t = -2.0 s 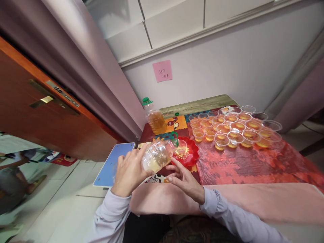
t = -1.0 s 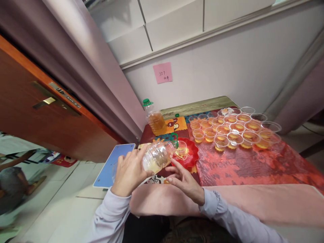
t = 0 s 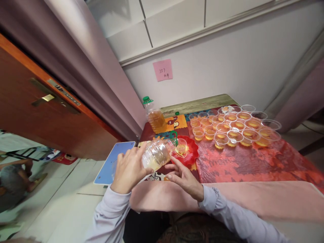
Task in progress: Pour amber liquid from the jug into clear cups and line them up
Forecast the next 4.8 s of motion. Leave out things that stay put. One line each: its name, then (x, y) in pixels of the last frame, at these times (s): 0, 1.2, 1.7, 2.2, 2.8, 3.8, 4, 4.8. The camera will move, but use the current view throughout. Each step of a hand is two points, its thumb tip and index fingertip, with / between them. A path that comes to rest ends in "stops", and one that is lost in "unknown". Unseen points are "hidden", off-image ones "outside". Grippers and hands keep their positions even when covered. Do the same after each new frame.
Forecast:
clear plastic jug with green handle, uncapped: (153, 156) (153, 155) (131, 164) (135, 163) stops
clear plastic cup: (181, 146) (181, 146) (181, 146) (180, 147) (178, 147) (207, 140) stops
left hand: (149, 167)/(148, 144) (153, 167)/(139, 143) (142, 170)/(125, 166) stops
right hand: (167, 177)/(168, 156) (169, 175)/(171, 154) (176, 175)/(176, 168) (180, 150)/(181, 139) (175, 150)/(179, 141) (203, 143)/(210, 136) (201, 142)/(209, 133) (171, 144)/(171, 144)

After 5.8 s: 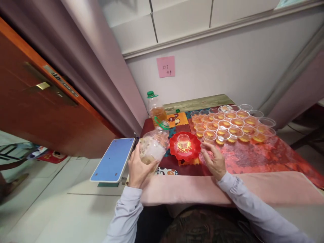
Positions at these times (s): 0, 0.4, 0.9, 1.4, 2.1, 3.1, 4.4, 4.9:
left hand: (157, 159)/(140, 142) (157, 160)/(150, 140) (155, 155)/(152, 135) (154, 154)/(153, 134) (154, 153)/(154, 133) (152, 152)/(151, 132) stops
right hand: (202, 150)/(202, 143) (208, 153)/(205, 154) stops

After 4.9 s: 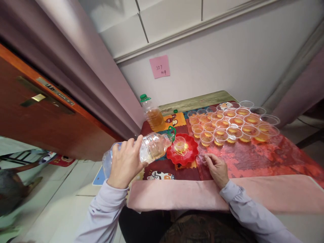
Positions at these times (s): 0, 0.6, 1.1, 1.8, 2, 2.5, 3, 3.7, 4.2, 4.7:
clear plastic jug with green handle, uncapped: (140, 151) (140, 151) (145, 154) (132, 156) (136, 154) (165, 150) (175, 141) (175, 137) stops
left hand: (143, 159)/(142, 138) (143, 160)/(142, 138) (145, 162)/(143, 140) (141, 160)/(121, 154) (144, 163)/(122, 155) (168, 159)/(161, 137) (176, 149)/(175, 129) (177, 146)/(179, 127) (176, 144)/(179, 125) (176, 145)/(178, 128)

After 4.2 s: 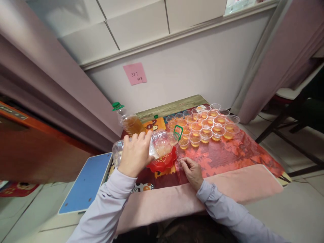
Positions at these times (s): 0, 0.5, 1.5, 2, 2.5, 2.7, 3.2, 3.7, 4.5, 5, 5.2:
clear plastic jug with green handle, uncapped: (148, 147) (149, 149) (163, 139) (164, 137) (164, 138) (170, 133) (180, 128) (182, 124) (188, 121) (198, 112) (197, 112)
left hand: (150, 154)/(152, 134) (151, 155)/(152, 137) (166, 148)/(167, 129) (167, 146)/(169, 126) (169, 148)/(167, 127) (173, 143)/(175, 122) (180, 132)/(184, 120) (182, 128)/(187, 118) (190, 129)/(193, 114) (209, 112)/(214, 108) (207, 114)/(214, 108)

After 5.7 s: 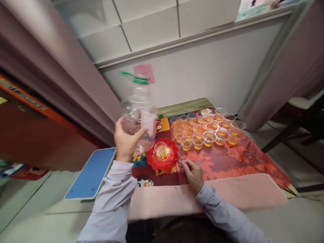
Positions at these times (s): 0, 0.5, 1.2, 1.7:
clear plastic jug with green handle, uncapped: (140, 115) (125, 151) stops
left hand: (143, 126)/(125, 116) (130, 159)/(113, 153) (132, 163)/(125, 158) (131, 162)/(120, 156)
right hand: (182, 162)/(180, 166) (183, 165)/(184, 164) (158, 157)/(160, 145) (156, 152)/(159, 141)

